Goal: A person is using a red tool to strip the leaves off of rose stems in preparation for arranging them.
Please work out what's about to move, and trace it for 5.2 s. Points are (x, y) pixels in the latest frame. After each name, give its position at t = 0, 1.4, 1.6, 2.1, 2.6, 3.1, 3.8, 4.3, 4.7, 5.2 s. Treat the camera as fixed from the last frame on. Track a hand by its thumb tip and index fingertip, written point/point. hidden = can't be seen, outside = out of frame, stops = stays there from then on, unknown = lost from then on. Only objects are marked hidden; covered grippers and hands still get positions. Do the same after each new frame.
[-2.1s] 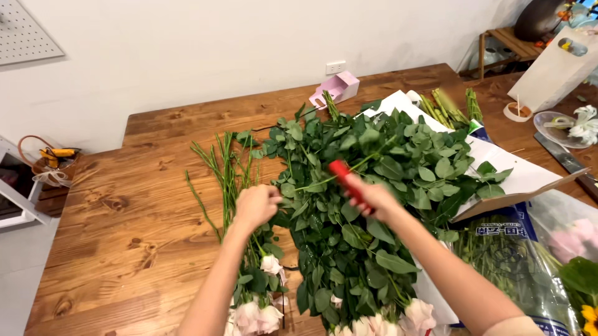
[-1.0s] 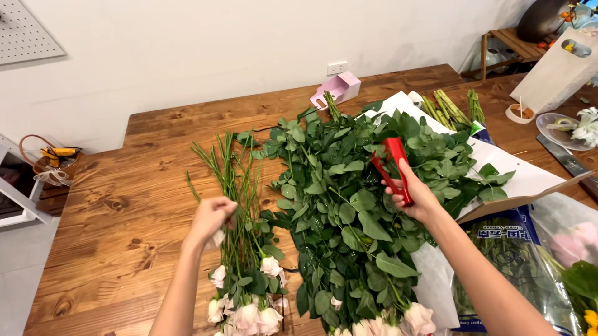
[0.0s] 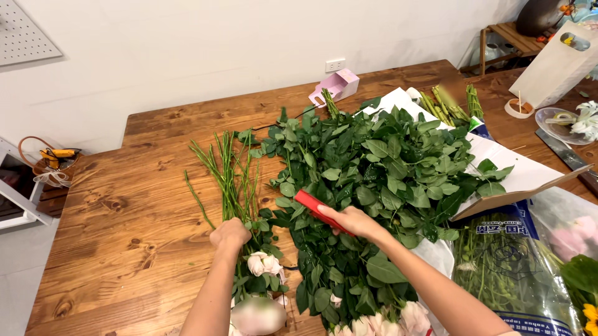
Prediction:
red stem stripper tool: (320, 210) (350, 142) (357, 133) (388, 145) (381, 144) (329, 190) (338, 183) (317, 189) (329, 182) (365, 178)
pale pink rose: hidden (321, 181) (313, 167) (367, 153) (355, 162) (361, 157) (358, 164) (352, 161) (345, 166) (332, 177)
left hand: (243, 233)/(238, 234) (331, 188)/(321, 195) (325, 212)/(323, 214) (305, 199)/(289, 171) (303, 188)/(303, 183) (301, 192)/(300, 176) (301, 193)/(298, 196) (303, 185)/(299, 188) (283, 198)/(283, 198) (269, 205)/(267, 207)
right hand: (321, 210)/(332, 231) (376, 139)/(322, 144) (386, 129)/(324, 130) (408, 145)/(361, 143) (396, 125)/(360, 150) (327, 183)/(328, 206) (337, 176)/(337, 196) (313, 180)/(314, 202) (321, 170)/(323, 194) (363, 167)/(359, 189)

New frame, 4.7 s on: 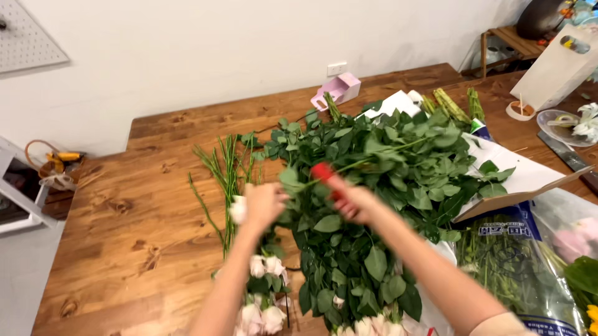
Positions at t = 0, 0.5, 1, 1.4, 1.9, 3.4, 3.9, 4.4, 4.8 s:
red stem stripper tool: (332, 185) (367, 181) (330, 197) (347, 193) (411, 173) (407, 171) (389, 172) (332, 204) (330, 213)
pale pink rose: (348, 169) (335, 180) (347, 176) (340, 183) (316, 186) (313, 177) (280, 155) (246, 195) (235, 227)
left hand: (287, 202)/(286, 201) (272, 208)/(271, 210) (292, 208)/(292, 205) (282, 214)/(284, 211) (248, 217)/(243, 220) (248, 206)/(248, 211) (258, 207)/(257, 210) (260, 223)/(265, 222) (240, 252)/(240, 256)
right hand: (323, 173)/(326, 197) (365, 170)/(361, 192) (326, 185)/(327, 208) (343, 178)/(347, 200) (413, 159)/(402, 179) (409, 155)/(395, 177) (396, 153)/(377, 182) (327, 194)/(331, 221) (325, 205)/(328, 226)

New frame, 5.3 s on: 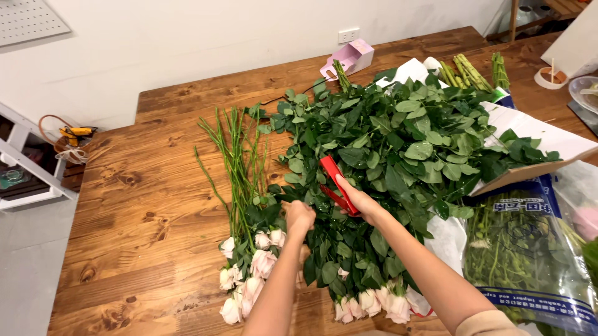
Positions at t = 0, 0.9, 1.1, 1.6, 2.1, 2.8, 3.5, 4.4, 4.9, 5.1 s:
red stem stripper tool: (337, 185) (351, 168) (353, 157) (343, 132) (342, 118) (382, 116) (326, 164) (316, 187) (314, 181) (319, 175)
pale pink rose: hidden (327, 194) (320, 197) (338, 190) (336, 180) (342, 151) (363, 135) (368, 154) (366, 149) (359, 148)
left hand: (311, 211)/(312, 211) (324, 174)/(318, 175) (323, 185)/(315, 185) (332, 166)/(327, 176) (312, 135)/(311, 165) (323, 164)/(322, 174) (294, 172)/(300, 162) (301, 178)/(302, 177) (300, 174)/(298, 174) (292, 172)/(291, 171)
right hand: (332, 174)/(338, 198) (359, 156)/(338, 186) (373, 143)/(329, 166) (364, 127)/(320, 149) (367, 127)/(313, 148) (382, 117)/(365, 128) (325, 157)/(328, 184) (310, 180)/(314, 199) (310, 173)/(311, 191) (318, 167)/(321, 188)

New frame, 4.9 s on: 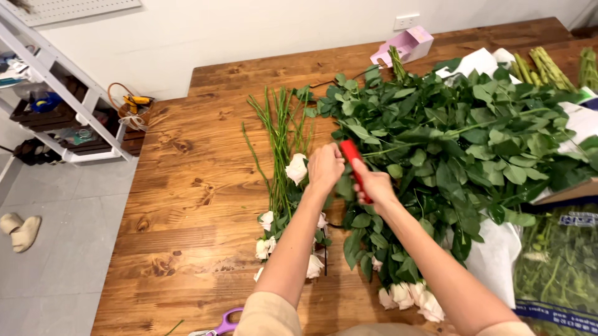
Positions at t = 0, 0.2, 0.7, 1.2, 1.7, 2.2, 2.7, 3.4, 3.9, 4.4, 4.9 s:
red stem stripper tool: (356, 169) (362, 164) (358, 164) (416, 148) (391, 152) (452, 139) (479, 144) (383, 174) (404, 154) (426, 151) (445, 106)
pale pink rose: (416, 143) (408, 141) (401, 144) (369, 136) (368, 140) (343, 142) (289, 145) (280, 175) hidden hidden hidden
pale pink rose: hidden hidden hidden hidden hidden hidden hidden hidden hidden (374, 190) (391, 122)
left hand: (342, 161)/(340, 161) (334, 158)/(334, 157) (344, 155)/(342, 153) (300, 143)/(299, 141) (308, 152)/(306, 151) (259, 162)/(262, 156) (245, 156)/(247, 161) (280, 172)/(280, 183) (338, 172)/(340, 174) (361, 200)/(359, 201) (399, 127)/(393, 130)
right hand: (353, 160)/(351, 179) (362, 155)/(362, 177) (355, 152)/(353, 174) (419, 136)/(408, 156) (390, 135)/(382, 159) (456, 118)/(439, 144) (486, 127)/(465, 150) (382, 161)/(373, 194) (417, 139)/(385, 172) (443, 136)/(402, 167) (473, 98)/(403, 112)

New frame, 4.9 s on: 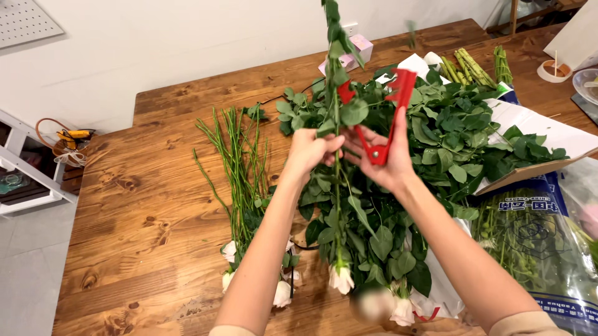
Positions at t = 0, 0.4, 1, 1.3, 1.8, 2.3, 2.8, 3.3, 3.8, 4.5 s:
red stem stripper tool: (381, 117) (403, 107) (370, 142) (338, 179) (334, 169) (339, 163) (389, 150) (354, 164) (364, 158) (371, 156)
pale pink rose: (336, 135) (369, 133) (365, 143) (361, 143) (362, 144) (354, 140) (332, 153) (353, 149) (333, 158) (312, 165)
left hand: (344, 140)/(340, 143) (327, 148)/(333, 147) (306, 182)/(311, 179) (304, 174)/(306, 173) (310, 173)/(311, 172) (303, 169)/(304, 171) (266, 180)/(269, 179) (296, 178)/(295, 179) (322, 165)/(325, 166) (300, 171)/(297, 178)
right hand: (405, 108)/(345, 126) (427, 95)/(374, 110) (367, 137)/(370, 160) (330, 172)/(341, 197) (332, 162)/(340, 183) (330, 151)/(334, 174) (389, 137)/(384, 157) (353, 151)/(357, 171) (362, 146)/(365, 167) (368, 142)/(371, 164)

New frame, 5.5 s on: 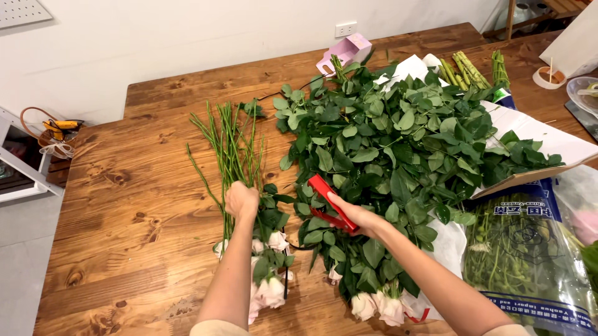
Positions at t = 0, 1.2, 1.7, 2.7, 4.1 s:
red stem stripper tool: (331, 204) (344, 169) (341, 171) (398, 149) (331, 182)
pale pink rose: hidden (320, 197) (315, 185) (360, 139) (349, 141)
left hand: (249, 191)/(249, 192) (318, 180)/(317, 183) (307, 177)/(307, 172) (323, 155)/(327, 157) (309, 185)/(311, 185)
right hand: (326, 193)/(332, 220) (364, 157)/(327, 183) (360, 159)/(324, 186) (423, 149)/(370, 146) (328, 178)/(330, 193)

